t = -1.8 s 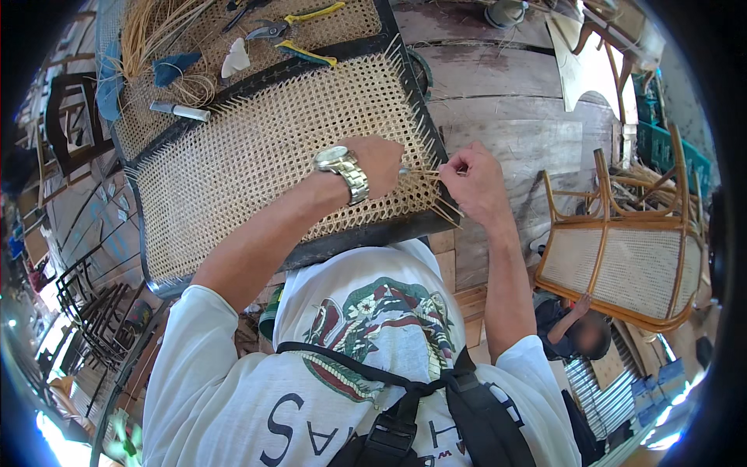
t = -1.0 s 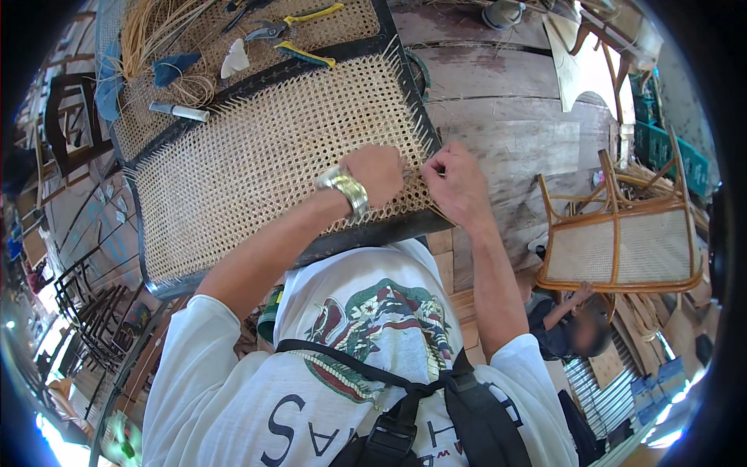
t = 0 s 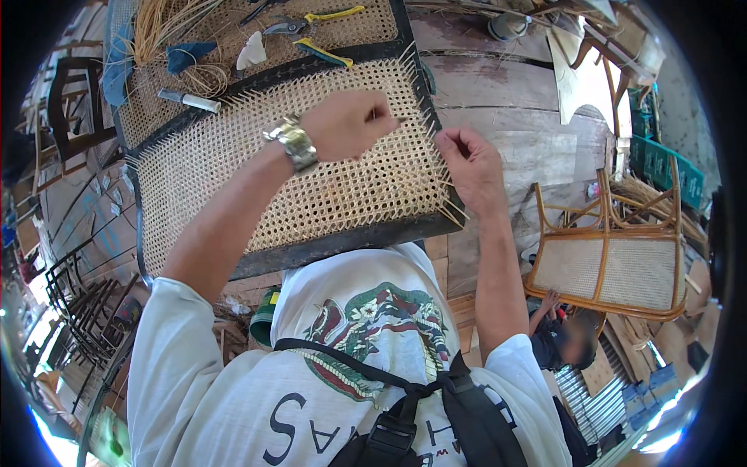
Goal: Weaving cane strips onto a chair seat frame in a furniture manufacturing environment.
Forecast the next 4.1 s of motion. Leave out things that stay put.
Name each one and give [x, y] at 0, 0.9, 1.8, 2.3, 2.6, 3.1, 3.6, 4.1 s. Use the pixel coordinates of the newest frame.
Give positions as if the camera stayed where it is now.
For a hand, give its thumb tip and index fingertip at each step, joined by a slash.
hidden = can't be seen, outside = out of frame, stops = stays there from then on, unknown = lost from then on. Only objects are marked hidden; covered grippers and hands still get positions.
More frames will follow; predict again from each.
thin cane strip: [416, 128] [421, 168] [387, 144] [450, 193] [463, 206] [400, 167] [350, 133] [322, 129]
flat metal weaving blade: hidden hidden [304, 76] [402, 143] [404, 153] [345, 121] [290, 97] [244, 81]
left hand: [398, 123]/[377, 129] [398, 172]/[392, 171] [321, 96]/[292, 93] [404, 164]/[379, 153] [414, 175]/[384, 163] [319, 113]/[287, 113] [278, 96]/[266, 100] [257, 88]/[243, 93]
right hand: [439, 140]/[437, 143] [434, 165]/[441, 170] [465, 178]/[472, 171] [473, 204]/[476, 217] [504, 236]/[506, 248] [496, 234]/[499, 244] [434, 168]/[440, 156] [369, 143]/[372, 143]

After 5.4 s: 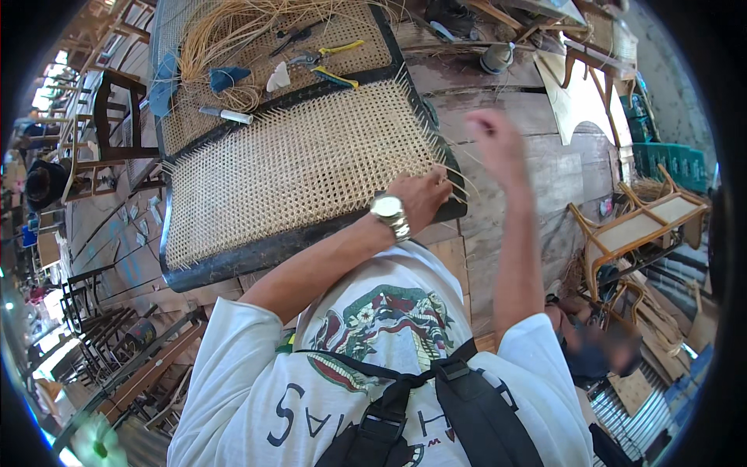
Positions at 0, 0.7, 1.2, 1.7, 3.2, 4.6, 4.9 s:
thin cane strip: [460, 173] [458, 175] [412, 156] [418, 156] [410, 156] stops
flat metal weaving blade: hidden [403, 138] [391, 148] hidden [403, 155] hidden hidden
left hand: [440, 198]/[439, 193] [424, 158]/[398, 140] [384, 145]/[379, 148] [395, 148]/[387, 148] [400, 154]/[391, 154] [387, 158]/[381, 160] [401, 154]/[380, 165]
right hand: [477, 125]/[473, 121] [505, 138]/[506, 138] [434, 155]/[438, 162] [433, 152]/[435, 156] [419, 154]/[424, 159] [412, 155]/[419, 156] [414, 156]/[415, 154]

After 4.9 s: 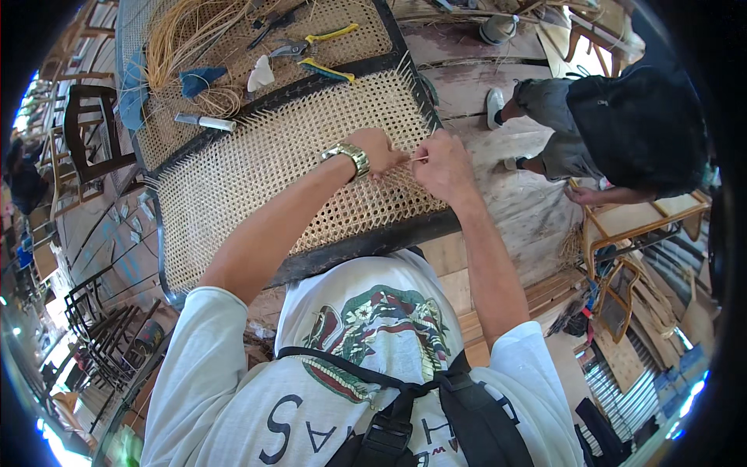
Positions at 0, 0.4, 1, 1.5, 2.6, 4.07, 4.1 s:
thin cane strip: [411, 159] [381, 137] [399, 153] [407, 155] [399, 154] [407, 151] [406, 156]
flat metal weaving blade: hidden hidden [383, 154] hidden [367, 123] [391, 132] [392, 132]
left hand: [406, 159]/[382, 170] [332, 106]/[305, 111] [382, 155]/[366, 155] [382, 153]/[373, 159] [379, 136]/[362, 126] [392, 115]/[393, 108] [391, 123]/[391, 117]
right hand: [420, 162]/[422, 158] [427, 151]/[431, 149] [417, 148]/[421, 148] [416, 150]/[425, 149] [421, 159]/[437, 166] [423, 168]/[429, 166] [422, 167]/[429, 166]

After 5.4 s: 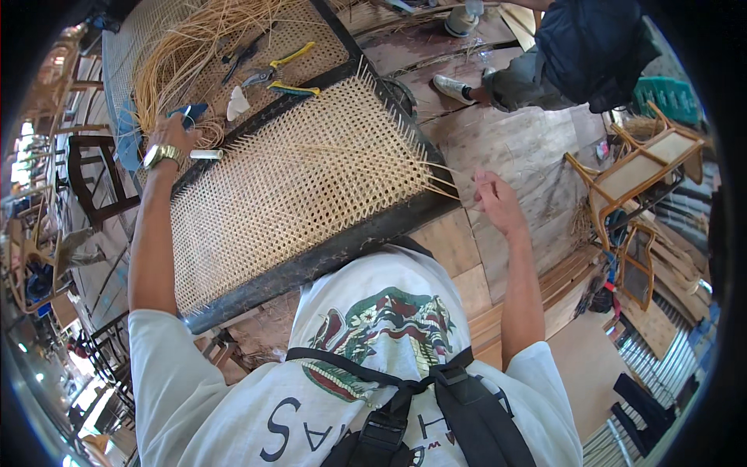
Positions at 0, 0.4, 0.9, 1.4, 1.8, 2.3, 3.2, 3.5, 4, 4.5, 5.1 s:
thin cane strip: [350, 152] [416, 160] [402, 156] [398, 156] [400, 155] [424, 167] [433, 174] [435, 173] [421, 188] [432, 165] [412, 155]
flat metal weaving blade: [187, 114] [344, 160] [343, 191] [309, 208] [347, 192] [383, 146] [424, 136] [427, 139] [420, 200] [432, 151] [421, 151]
left hand: [204, 132]/[185, 120] [362, 177]/[338, 170] [364, 205]/[343, 197] [313, 182]/[330, 184] [331, 165]/[350, 159] [403, 154]/[375, 109] [436, 146]/[436, 143] [438, 156]/[439, 153] [434, 154]/[440, 149] [429, 155]/[420, 149] [412, 159]/[416, 155]
right hand: [474, 177]/[472, 182] [496, 208]/[496, 215] [436, 157]/[445, 151] [450, 175]/[458, 177] [428, 137]/[445, 136] [449, 178]/[449, 181] [451, 181]/[453, 189] [454, 181]/[454, 189] [435, 243]/[435, 243] [446, 168]/[446, 160] [435, 168]/[438, 165]

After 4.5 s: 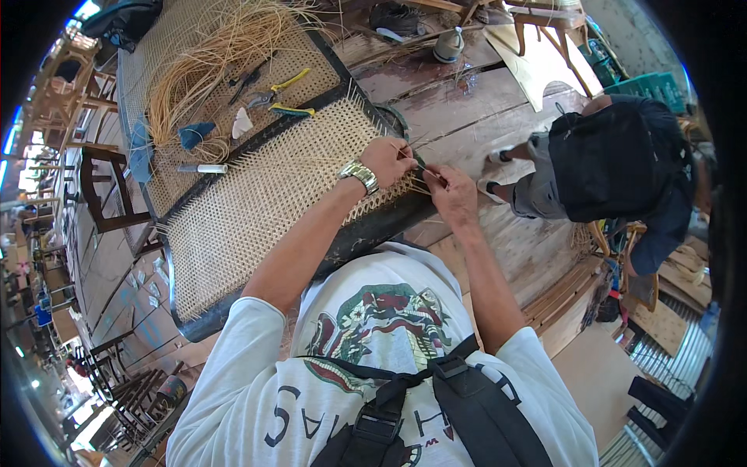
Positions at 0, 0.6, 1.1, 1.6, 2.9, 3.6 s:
thin cane strip: [416, 169] [396, 162] [392, 178] [410, 209] [423, 185] [403, 176]
flat metal weaving blade: [417, 160] [407, 161] [417, 167] [426, 173] [380, 152] [429, 181]
left hand: [414, 163]/[406, 159] [399, 168]/[402, 165] [402, 164]/[401, 159] [404, 171]/[405, 167] [388, 138]/[410, 158] [403, 171]/[406, 160]
right hand: [429, 171]/[429, 165] [418, 173]/[422, 170] [423, 195]/[418, 181] [434, 193]/[437, 179] [437, 167]/[428, 172] [437, 188]/[434, 197]

